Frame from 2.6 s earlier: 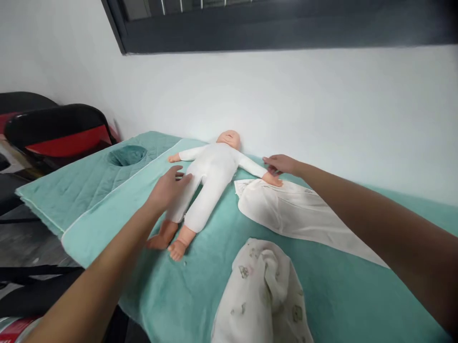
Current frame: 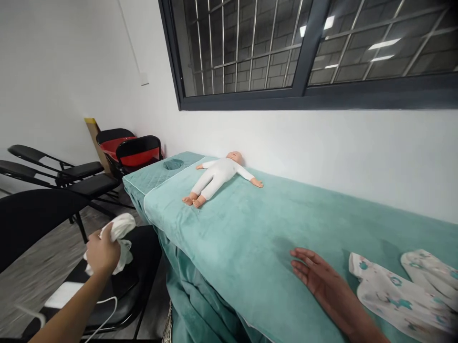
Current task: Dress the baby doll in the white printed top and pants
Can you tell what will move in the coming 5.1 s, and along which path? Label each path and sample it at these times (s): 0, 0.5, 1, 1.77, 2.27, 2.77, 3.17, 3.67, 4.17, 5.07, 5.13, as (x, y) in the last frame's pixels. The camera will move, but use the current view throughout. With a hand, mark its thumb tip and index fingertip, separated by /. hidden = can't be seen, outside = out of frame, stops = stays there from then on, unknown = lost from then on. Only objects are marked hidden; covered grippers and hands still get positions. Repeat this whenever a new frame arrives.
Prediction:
white printed baby top: (394, 298) (394, 298) (394, 298) (394, 298) (394, 298) (391, 257) (388, 219) (359, 239) (336, 251) (264, 274) (265, 267)
right hand: (307, 257)/(297, 251) (311, 261)/(303, 256) (402, 323)/(395, 304) outside outside unknown

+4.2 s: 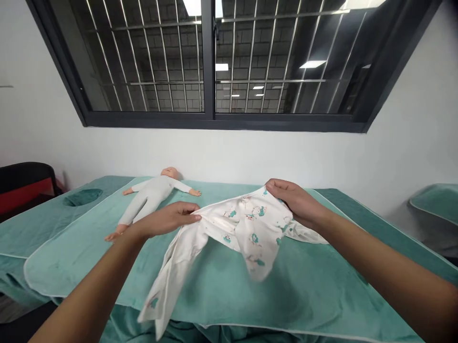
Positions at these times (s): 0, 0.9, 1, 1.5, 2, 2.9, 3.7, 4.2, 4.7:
white printed baby top: (236, 224) (201, 267) (201, 260) (228, 225) (211, 228) (198, 242) (217, 232) (211, 224) (213, 235)
white printed baby pants: (306, 233) (306, 233) (306, 233) (306, 233) (306, 233) hidden (298, 262) stops
left hand: (202, 212)/(203, 217) (220, 230)/(223, 238) (219, 222)/(224, 229) (198, 193)/(210, 186) (177, 189)/(188, 183) (185, 188)/(196, 179) (212, 181)/(218, 176) (172, 196)/(183, 193) (187, 197)/(185, 197)
right hand: (267, 188)/(271, 201) (201, 260)/(212, 263) (210, 234)/(219, 240) (240, 196)/(234, 196) (250, 221)/(245, 217) unknown

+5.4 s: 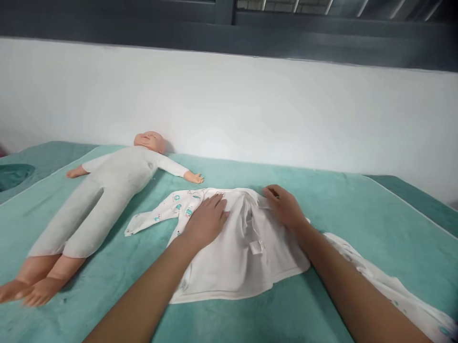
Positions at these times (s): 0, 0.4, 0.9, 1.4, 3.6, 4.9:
baby doll: (122, 175) (122, 175) (122, 175) (122, 175) (130, 175) (241, 222)
white printed baby top: (233, 246) (238, 244) (225, 237) (227, 238) (189, 242) (189, 242)
left hand: (227, 212)/(227, 203) (247, 221)/(248, 206) (263, 231)/(265, 217) unknown
right hand: (265, 191)/(263, 195) (297, 203)/(299, 210) (276, 214)/(278, 213) (281, 212)/(276, 211) (143, 145)/(149, 153) (245, 176)/(249, 170)

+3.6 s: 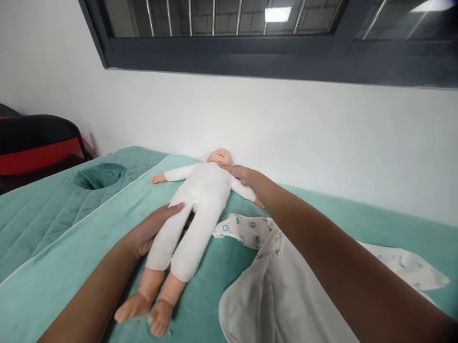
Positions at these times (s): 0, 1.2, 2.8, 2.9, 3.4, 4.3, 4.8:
baby doll: (205, 192) (383, 305) (374, 275) (382, 270) (343, 273) (337, 299) (331, 296)
white printed baby top: (276, 286) (276, 286) (298, 332) (298, 324) (296, 320) outside (307, 296)
left hand: (189, 206)/(196, 210) outside (306, 253)/(301, 257) (314, 255)/(308, 259) (295, 246)/(291, 248) (347, 252)/(348, 260) (335, 289)/(310, 253)
right hand: (219, 164)/(218, 171) (368, 229)/(346, 213) (283, 243)/(288, 243) (296, 238)/(296, 236) (393, 273)/(366, 266) (375, 288)/(367, 286) (373, 286)/(356, 276)

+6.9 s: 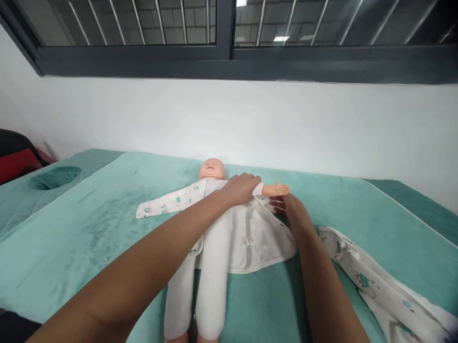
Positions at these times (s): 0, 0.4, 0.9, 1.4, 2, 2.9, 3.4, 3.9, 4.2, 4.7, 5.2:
baby doll: (213, 205) (212, 208) (206, 198) (208, 203) (198, 224) stops
white printed baby top: (254, 238) (253, 242) (261, 224) (248, 232) (202, 215) (137, 274) stops
white printed baby pants: (379, 291) (379, 291) (379, 291) (379, 291) (379, 291) (295, 271) outside outside outside hidden hidden
left hand: (251, 194)/(255, 190) (253, 194)/(252, 190) (237, 190)/(242, 190) (252, 190)/(254, 187) (224, 200)/(228, 192) (291, 293)/(280, 244) (241, 279)/(232, 278) (272, 280)/(251, 288) (268, 268)/(245, 248) unknown
right hand: (280, 192)/(275, 196) (254, 205)/(255, 207) (279, 188)/(268, 191) (256, 197)/(250, 182) (213, 243)/(207, 239) (296, 261)/(286, 263) (306, 293)/(276, 272) outside/(242, 322) outside/(259, 339) unknown

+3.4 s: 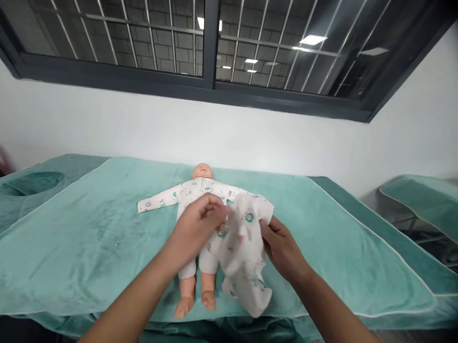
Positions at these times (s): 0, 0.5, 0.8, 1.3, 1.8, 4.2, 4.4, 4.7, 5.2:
white printed baby pants: (245, 250) (233, 263) (232, 250) (237, 222) (248, 226) (211, 309) (213, 292) (206, 264) (201, 258)
left hand: (231, 207)/(227, 213) (244, 212)/(235, 224) (242, 202)/(232, 200) (260, 163)/(252, 166) (262, 190)/(250, 187) (210, 286)/(215, 280) (210, 267)/(215, 257) (200, 229)/(207, 223) (183, 227)/(178, 234)
right hand: (260, 220)/(248, 220) (241, 243)/(231, 241) (247, 243)/(240, 246) (305, 196)/(282, 187) (254, 170)/(248, 171) (223, 277)/(220, 277) (222, 261)/(222, 259) (222, 231)/(220, 227) (230, 238)/(227, 234)

